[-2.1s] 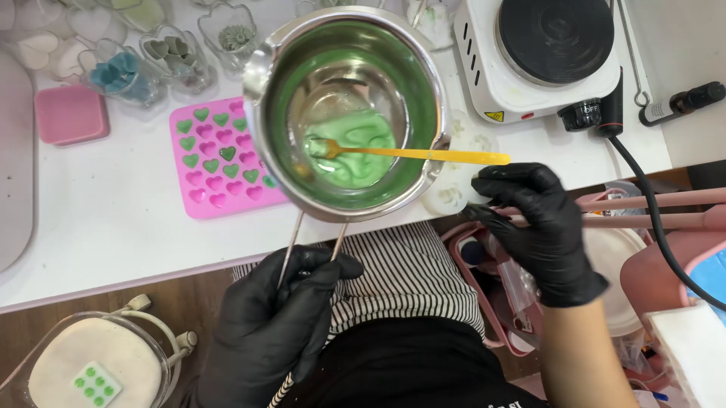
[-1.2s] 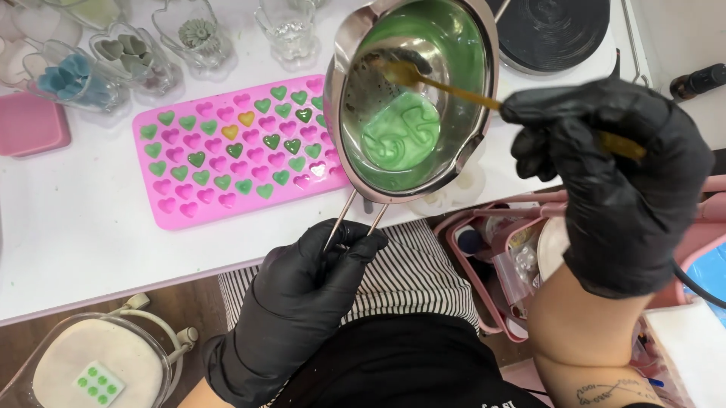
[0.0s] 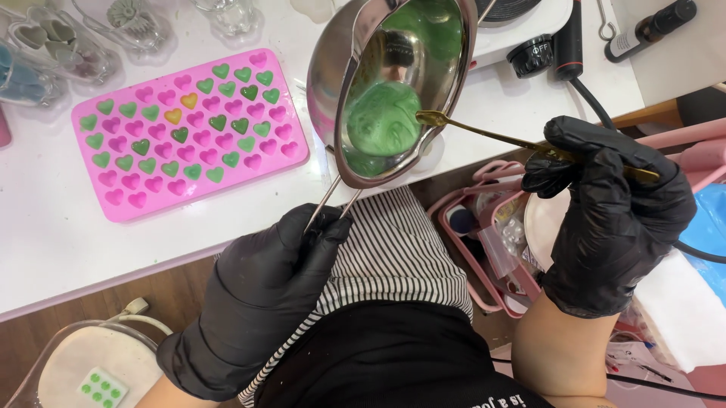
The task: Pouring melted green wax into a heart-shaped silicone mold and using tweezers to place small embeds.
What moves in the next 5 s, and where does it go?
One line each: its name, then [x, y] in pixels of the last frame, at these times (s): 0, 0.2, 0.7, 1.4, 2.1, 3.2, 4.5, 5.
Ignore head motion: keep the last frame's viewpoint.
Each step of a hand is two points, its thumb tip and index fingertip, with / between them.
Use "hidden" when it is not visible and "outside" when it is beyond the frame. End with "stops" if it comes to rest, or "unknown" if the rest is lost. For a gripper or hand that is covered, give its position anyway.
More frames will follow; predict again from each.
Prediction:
stainless steel melting pot: [392, 86] [389, 84] [390, 85] [398, 82] [399, 81] [403, 79] [411, 77] [415, 77]
long gold stirring spoon: [535, 146] [531, 148] [537, 149] [537, 147] [533, 148] [521, 144] stops
left hand: [336, 236]/[333, 220] [333, 238]/[329, 220] [333, 240]/[325, 222] [335, 235]/[329, 219] [335, 232]/[326, 216] [328, 231]/[325, 208] stops
right hand: [592, 164]/[575, 144] [585, 170]/[574, 146] [592, 174]/[577, 148] [595, 162]/[579, 143] [598, 176]/[577, 155] [579, 177]/[565, 150] [577, 174]/[561, 145] [572, 169]/[557, 143]

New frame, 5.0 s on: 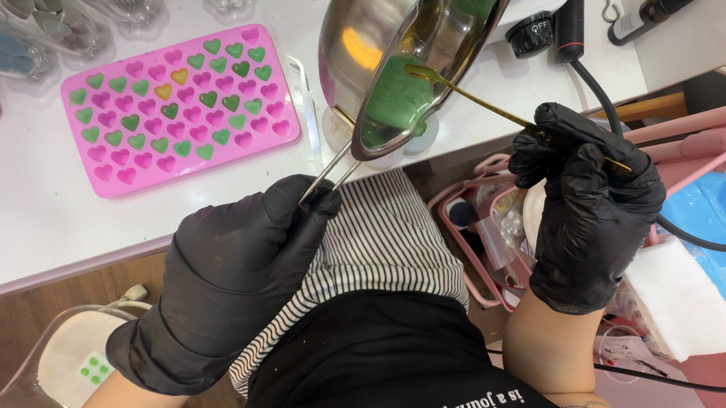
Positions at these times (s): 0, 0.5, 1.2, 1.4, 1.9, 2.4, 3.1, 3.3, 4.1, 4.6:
stainless steel melting pot: [410, 53] [409, 54] [381, 52] [378, 50] [377, 47] [375, 43] [311, 9] [300, 4] outside outside
long gold stirring spoon: [518, 119] [517, 118] [510, 115] [509, 116] [508, 105] [499, 95] [465, 57] [457, 60] [448, 68] [446, 71]
left hand: [320, 215]/[321, 190] [322, 215]/[321, 188] [316, 205]/[313, 189] [314, 205]/[311, 188] [310, 200]/[312, 183] [308, 199]/[315, 183] [269, 182]/[277, 172] [267, 180]/[265, 165] [266, 173]/[253, 169] [268, 176]/[253, 164]
right hand: [571, 150]/[556, 125] [571, 148]/[554, 126] [570, 138]/[548, 121] [573, 140]/[552, 122] [577, 130]/[553, 110] [570, 116]/[545, 98] [537, 75]/[504, 52] [527, 80]/[500, 55] [511, 90]/[485, 64] [508, 91]/[483, 56]

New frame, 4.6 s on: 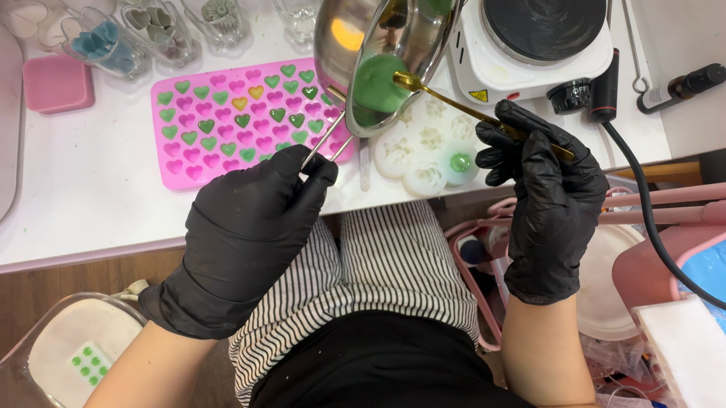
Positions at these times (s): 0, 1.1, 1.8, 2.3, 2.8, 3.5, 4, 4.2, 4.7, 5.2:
stainless steel melting pot: [386, 43] [398, 41] [406, 40] [411, 42] [411, 42] [416, 42] [420, 42] [410, 41] [388, 44] [389, 42]
long gold stirring spoon: [482, 117] [485, 112] [487, 111] [486, 112] [488, 112] [488, 113] [489, 113] [486, 112] [481, 137] [490, 126]
right hand: [534, 138]/[514, 110] [529, 141]/[515, 111] [531, 141]/[518, 110] [529, 143]/[516, 112] [532, 142]/[518, 112] [530, 143]/[515, 111] [530, 141]/[516, 111] [528, 141]/[514, 111] [509, 174]/[515, 156] [530, 151]/[529, 131]

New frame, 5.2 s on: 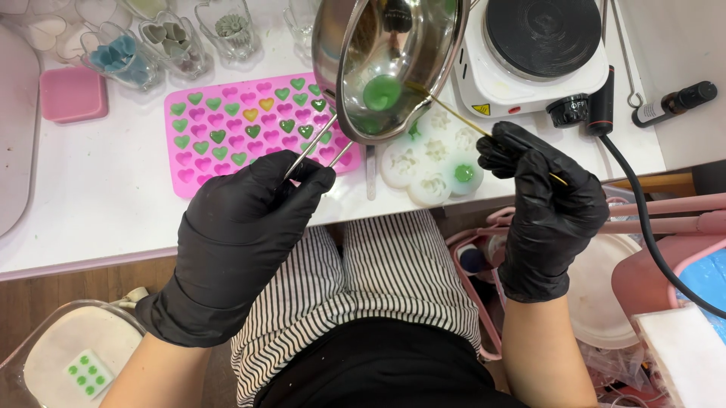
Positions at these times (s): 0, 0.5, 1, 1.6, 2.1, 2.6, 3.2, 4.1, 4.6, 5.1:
stainless steel melting pot: [389, 54] [396, 53] [394, 55] [361, 51] [202, 52] [164, 89] [207, 96] [222, 90] stops
long gold stirring spoon: [485, 134] [488, 132] [514, 142] [494, 129] [368, 91] [328, 109] [356, 117] [348, 124] [345, 122] [344, 120]
left hand: [322, 182]/[316, 172] [325, 186]/[311, 167] [325, 187]/[312, 173] [307, 186]/[307, 178] [187, 210]/[190, 198] [160, 239]/[159, 222] [196, 238]/[169, 224] [199, 232]/[174, 224] [195, 234]/[171, 226] [192, 230]/[169, 228]
right hand: [525, 157]/[523, 139] [527, 154]/[518, 137] [575, 178]/[553, 149] [555, 168]/[547, 141] [437, 136]/[418, 96] [390, 126]/[377, 102] [412, 134]/[401, 115] [394, 136]/[380, 118] [389, 134]/[377, 114] [389, 133]/[379, 110]

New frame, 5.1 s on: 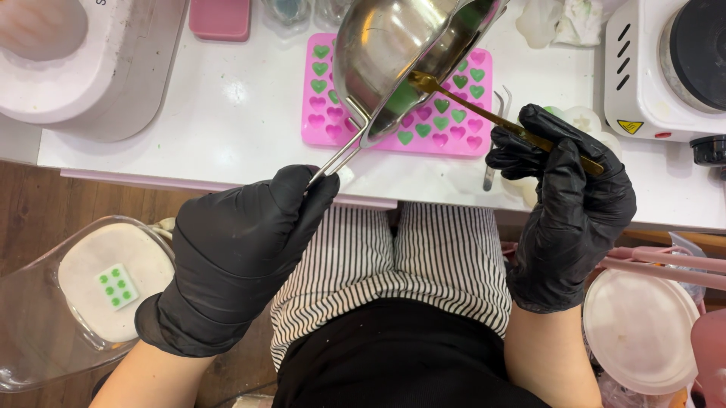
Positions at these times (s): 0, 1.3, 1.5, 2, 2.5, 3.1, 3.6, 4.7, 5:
stainless steel melting pot: [414, 59] [423, 53] [424, 53] [426, 50] [431, 48] [445, 50] [445, 52] [453, 59] [452, 58]
long gold stirring spoon: [506, 125] [511, 123] [512, 123] [511, 125] [514, 125] [522, 128] [520, 128] [520, 124] [495, 128]
left hand: [327, 187]/[310, 178] [331, 187]/[309, 177] [332, 185]/[309, 178] [332, 185]/[309, 175] [333, 184]/[309, 179] [336, 185]/[314, 175] [334, 185]/[314, 173] [328, 185]/[320, 153] [323, 188]/[323, 152]
right hand: [563, 151]/[543, 125] [564, 147]/[542, 125] [563, 149]/[545, 124] [561, 147]/[543, 125] [563, 151]/[547, 124] [564, 158]/[551, 126] [561, 151]/[544, 125] [554, 144]/[553, 126] [524, 150]/[520, 133]

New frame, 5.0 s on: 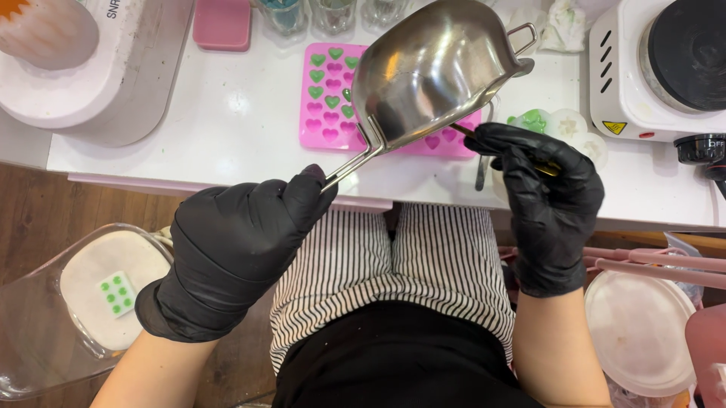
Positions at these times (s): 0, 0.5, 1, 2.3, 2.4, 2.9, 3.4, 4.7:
stainless steel melting pot: [434, 73] [430, 78] [430, 73] [435, 62] [434, 63] [434, 55] [432, 51] [407, 60]
long gold stirring spoon: [479, 137] [467, 135] [466, 132] [484, 145] [493, 147] [494, 145] [523, 149] [482, 151]
left hand: [318, 195]/[317, 161] [318, 194]/[312, 170] [315, 191]/[313, 170] [323, 186]/[301, 175] [322, 184]/[299, 176] [323, 181]/[300, 171] [322, 179]/[298, 172] [317, 177]/[294, 171]
right hand: [507, 157]/[503, 141] [498, 167]/[490, 134] [496, 166]/[489, 130] [523, 170]/[510, 150] [537, 171]/[523, 154] [538, 180]/[539, 157] [578, 191]/[558, 163] [520, 170]/[512, 159]

